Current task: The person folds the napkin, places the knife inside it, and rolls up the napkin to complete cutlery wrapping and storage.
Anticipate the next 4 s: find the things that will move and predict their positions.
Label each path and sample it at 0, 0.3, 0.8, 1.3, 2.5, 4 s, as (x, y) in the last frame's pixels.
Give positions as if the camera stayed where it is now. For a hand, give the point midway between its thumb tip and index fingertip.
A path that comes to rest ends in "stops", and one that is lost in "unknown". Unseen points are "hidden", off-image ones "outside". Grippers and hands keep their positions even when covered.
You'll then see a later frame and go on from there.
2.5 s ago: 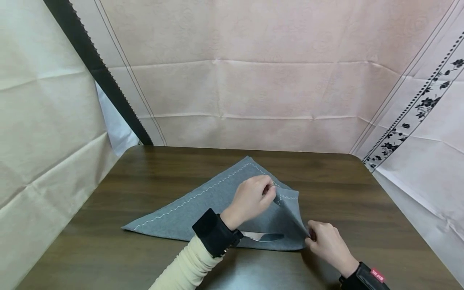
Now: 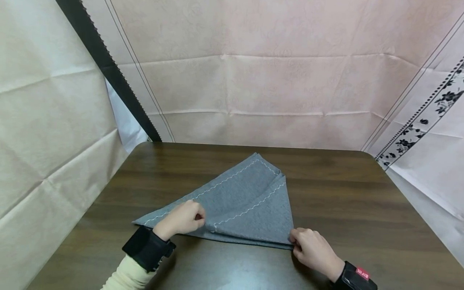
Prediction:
left hand: (202, 223) (199, 228) (201, 229) (200, 222) (210, 230) (145, 212)
right hand: (293, 246) (294, 247) (274, 247) (270, 250) (273, 194) unknown

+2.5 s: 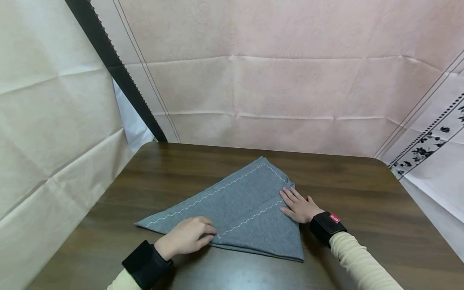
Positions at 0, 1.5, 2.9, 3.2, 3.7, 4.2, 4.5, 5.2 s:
grey cloth napkin with white stitching: (243, 213) (246, 213) (253, 212) (256, 212) (264, 212) (267, 210) (264, 207) (259, 204)
left hand: (212, 237) (148, 215) (200, 194) (215, 195) (237, 198) (263, 203) (275, 215) (281, 230)

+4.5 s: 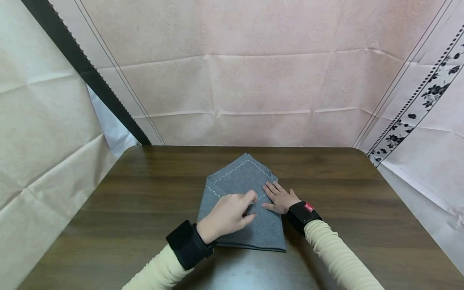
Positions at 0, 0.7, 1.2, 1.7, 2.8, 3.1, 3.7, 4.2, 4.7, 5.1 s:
left hand: (254, 209) (261, 223) (259, 222) (240, 225) (208, 243) (207, 244) (216, 243) (221, 239) (218, 236) (214, 235)
right hand: (261, 196) (262, 199) (260, 226) (265, 224) (281, 238) (284, 242) (284, 252) (277, 247) (271, 235) (272, 238)

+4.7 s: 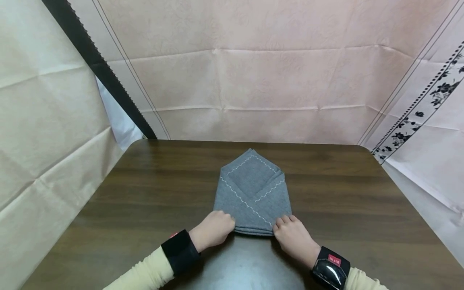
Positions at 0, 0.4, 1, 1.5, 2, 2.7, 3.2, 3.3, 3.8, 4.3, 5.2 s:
left hand: (226, 228) (221, 227) (221, 214) (220, 213) (219, 208) (224, 220) (223, 222) (224, 222) (223, 220) (222, 213) (215, 205)
right hand: (278, 229) (279, 231) (275, 216) (278, 215) (278, 211) (287, 215) (283, 223) (285, 225) (286, 228) (289, 223) (288, 213)

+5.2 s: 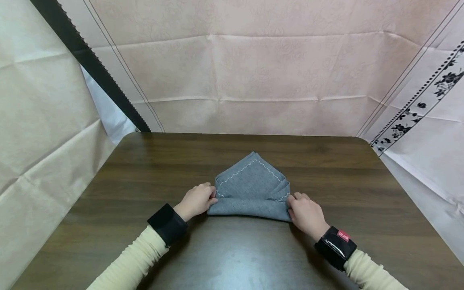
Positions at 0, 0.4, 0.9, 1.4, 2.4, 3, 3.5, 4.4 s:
left hand: (213, 201) (216, 210) (212, 210) (214, 210) (216, 190) (215, 185) (230, 202) (225, 206)
right hand: (288, 208) (287, 209) (287, 215) (289, 216) (290, 199) (285, 195) (281, 196) (282, 211)

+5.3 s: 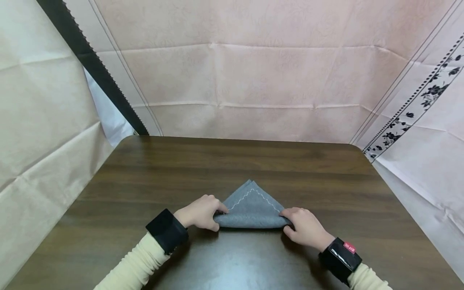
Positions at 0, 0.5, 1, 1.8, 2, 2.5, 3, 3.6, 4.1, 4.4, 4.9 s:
left hand: (222, 220) (219, 207) (219, 199) (219, 197) (222, 197) (225, 208) (223, 216) (222, 209) (221, 202) (224, 199) (236, 206)
right hand: (281, 221) (283, 208) (283, 203) (282, 201) (280, 200) (276, 215) (277, 223) (277, 213) (277, 203) (275, 202) (259, 212)

